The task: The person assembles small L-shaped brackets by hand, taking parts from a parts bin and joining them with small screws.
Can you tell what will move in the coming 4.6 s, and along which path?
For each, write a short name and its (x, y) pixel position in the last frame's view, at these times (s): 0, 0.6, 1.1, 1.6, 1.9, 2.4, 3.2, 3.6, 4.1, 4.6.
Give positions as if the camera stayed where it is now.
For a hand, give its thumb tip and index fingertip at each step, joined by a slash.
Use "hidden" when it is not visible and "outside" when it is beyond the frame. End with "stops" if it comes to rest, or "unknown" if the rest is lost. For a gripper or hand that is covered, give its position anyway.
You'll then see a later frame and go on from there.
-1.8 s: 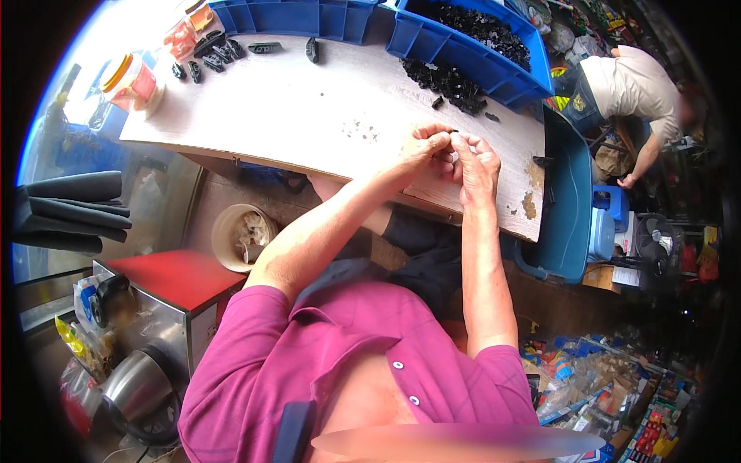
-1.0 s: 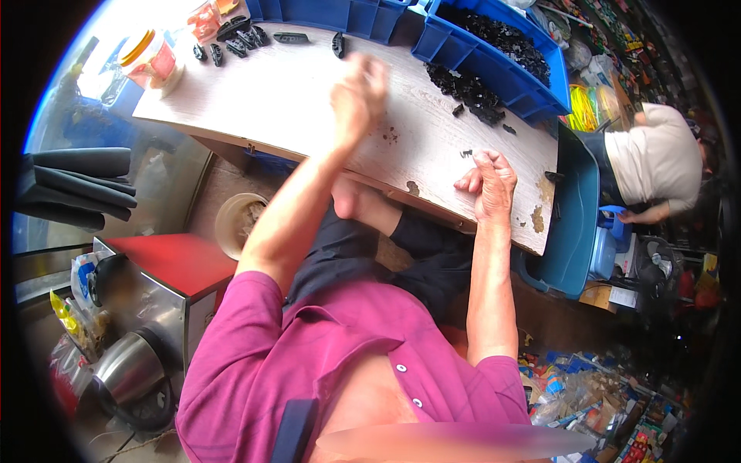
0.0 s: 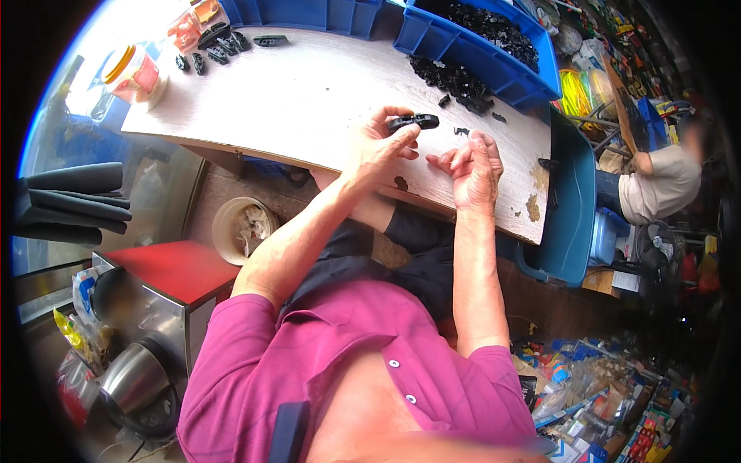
black oblong plastic housing: (413, 122) (430, 138) (438, 142) (488, 151) (550, 164) (549, 153) stops
black oblong plastic housing: (271, 41) (271, 41) (271, 41) (271, 41) (271, 41) (271, 41) (295, 46) (281, 64) (330, 97) (367, 125)
small black clip: (461, 131) (444, 136) hidden hidden hidden hidden hidden hidden hidden hidden
small black clip: (443, 101) (443, 101) (443, 101) (447, 102) (449, 103) (451, 134) (457, 143) stops
left hand: (415, 127)/(411, 113) (443, 146)/(442, 135) (431, 131)/(431, 131) (446, 102)/(434, 90) (440, 109)/(438, 102) (440, 145)/(443, 134) (295, 54)/(297, 38) (284, 66)/(274, 55) (339, 100)/(333, 89) (365, 130)/(360, 117)
right hand: (474, 137)/(471, 133) (454, 138)/(454, 136) (447, 135)/(443, 147) (506, 150)/(497, 174) (560, 177)/(547, 179) (459, 139)/(459, 135) (470, 143)/(470, 143) (471, 144)/(470, 144) (476, 140)/(473, 146) (475, 144)/(475, 148)

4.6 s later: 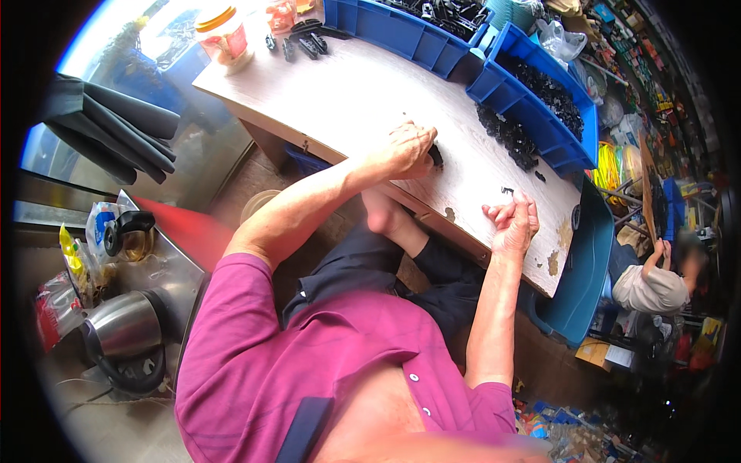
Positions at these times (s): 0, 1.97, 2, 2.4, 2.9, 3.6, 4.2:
black oblong plastic housing: (434, 154) (478, 193) (478, 193) (572, 223) hidden hidden hidden
small black clip: (540, 176) (540, 176) (540, 176) (540, 176) (540, 176) (539, 180) (498, 182)
left hand: (426, 158)/(424, 146) (469, 179)/(466, 179) (468, 178)/(466, 179) (470, 180)/(468, 180) (470, 191)/(472, 189) (473, 194)/(472, 187) (491, 170)/(491, 179)
right hand: (517, 193)/(516, 197) (484, 182)/(474, 190) (484, 183)/(474, 191) (572, 229)/(549, 231) (542, 189)/(545, 189) (539, 184)/(538, 185) (500, 183)/(497, 183)

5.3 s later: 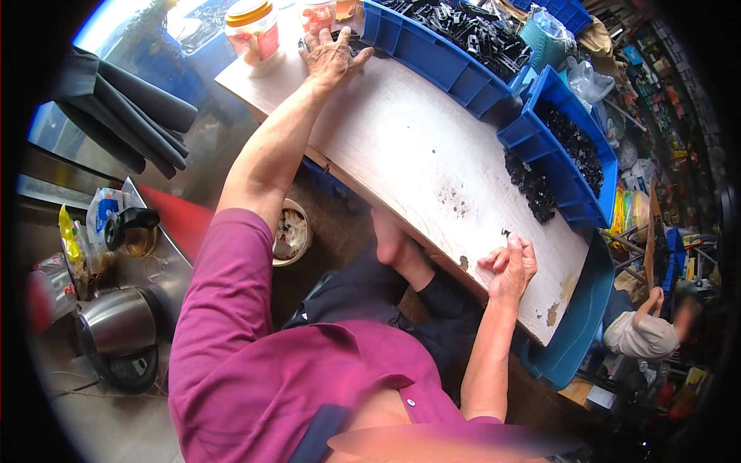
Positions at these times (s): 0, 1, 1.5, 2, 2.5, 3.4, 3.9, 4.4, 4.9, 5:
black oblong plastic housing: hidden hidden (351, 70) (342, 81) (483, 213) (502, 233) (506, 242) (523, 248) hidden hidden
black oblong plastic housing: hidden (352, 39) (352, 39) (352, 39) (352, 39) (352, 39) (352, 39) (352, 39) (369, 55) (373, 59)
left hand: (369, 52)/(346, 27) (326, 48)/(320, 33) (355, 81)/(346, 64) (338, 85)/(333, 79) (480, 219)/(481, 206) (508, 237)/(510, 233) (504, 233)/(502, 233) (485, 209)/(488, 193) (359, 44)/(352, 37) (352, 42)/(353, 38)
right hand: (513, 237)/(510, 239) (517, 240)/(513, 241) (520, 238)/(514, 238) (517, 238)/(513, 239) (524, 240)/(519, 238) (515, 238)/(516, 236) (512, 239)/(507, 249) (533, 248)/(522, 257) (580, 286)/(570, 288) (571, 272)/(564, 276)

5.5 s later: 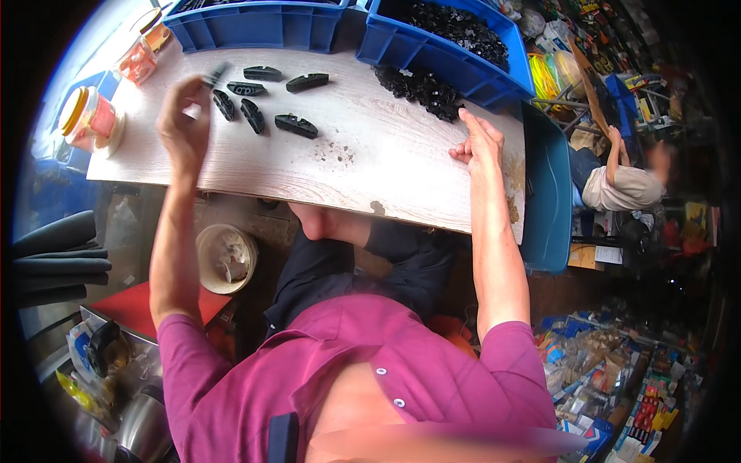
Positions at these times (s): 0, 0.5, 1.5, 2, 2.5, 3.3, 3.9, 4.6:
black oblong plastic housing: (213, 76) (360, 132) (354, 135) (354, 135) (368, 136) (412, 166) stops
small black clip: hidden (457, 104) (422, 149) (423, 155) (423, 154) (427, 160) (425, 159) (422, 158)
left hand: (205, 92)/(201, 78) (351, 142)/(362, 125) (411, 152)/(412, 148) (400, 169)/(380, 143) (380, 161)/(374, 146) (422, 173)/(422, 160) (415, 156)/(414, 160) (420, 173)/(422, 158)
right hand: (462, 111)/(463, 118) (448, 104)/(450, 112) (424, 160)/(426, 149) (432, 161)/(433, 155) (434, 159)/(435, 152) (437, 162)/(435, 156) (425, 159)/(426, 155) (431, 160)/(431, 154)

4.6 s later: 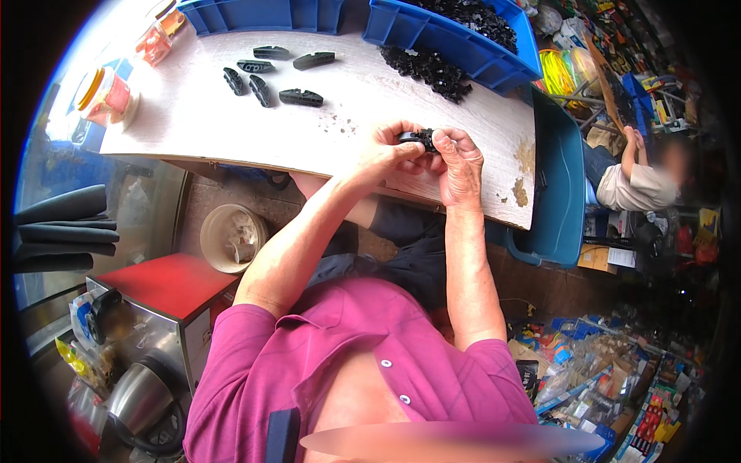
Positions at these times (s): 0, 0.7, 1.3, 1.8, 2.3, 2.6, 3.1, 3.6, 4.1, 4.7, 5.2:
black oblong plastic housing: (417, 139) (418, 140) (489, 135) hidden hidden hidden hidden hidden hidden hidden hidden
black oblong plastic housing: (301, 97) (301, 97) (323, 100) (340, 103) (351, 106) (354, 105) (351, 107) (351, 107) (351, 107) (354, 107) (379, 120)
small black clip: hidden hidden hidden hidden hidden hidden (451, 99) (442, 123) (429, 131) stops
left hand: (426, 147)/(429, 133) (413, 131)/(415, 129) (316, 107)/(315, 85) (337, 114)/(352, 101) (345, 131)/(357, 119) (344, 120)/(356, 106) (343, 110)/(348, 98) (426, 134)/(423, 117) (421, 124)/(420, 130) (368, 125)/(359, 111) (375, 132)/(370, 115)
right hand: (438, 136)/(439, 131) (428, 129)/(424, 142) (505, 136)/(489, 153) (478, 116)/(480, 119) (450, 101)/(456, 97) (447, 99)/(453, 97) (453, 103)/(455, 105) (448, 125)/(447, 131) (431, 136)/(432, 132) (439, 138)/(439, 132) (439, 137)/(440, 130)

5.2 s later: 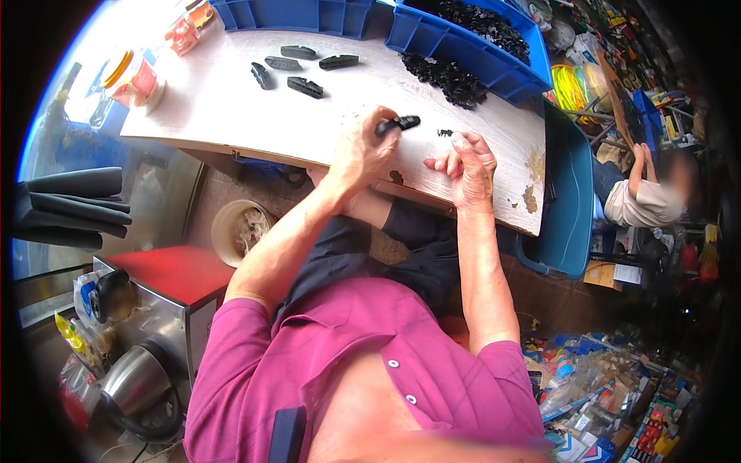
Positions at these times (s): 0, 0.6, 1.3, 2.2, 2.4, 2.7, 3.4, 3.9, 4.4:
black oblong plastic housing: (398, 124) (426, 141) (430, 149) hidden hidden hidden hidden hidden hidden
small black clip: hidden hidden hidden hidden hidden hidden (463, 112) (461, 123) (460, 134)
left hand: (394, 134)/(390, 117) (436, 144)/(436, 139) (429, 137)/(431, 135) (439, 116)/(446, 108) (426, 104)/(430, 95) (430, 98)/(434, 87) (448, 113)/(448, 108) (458, 116)/(458, 112) (454, 130)/(454, 132)
right hand: (455, 141)/(456, 135) (444, 141)/(445, 139) (443, 137)/(437, 150) (521, 158)/(518, 166) (506, 150)/(506, 157) (502, 148)/(501, 157) (501, 148)/(498, 156) (499, 144)/(499, 154) (467, 142)/(467, 138)

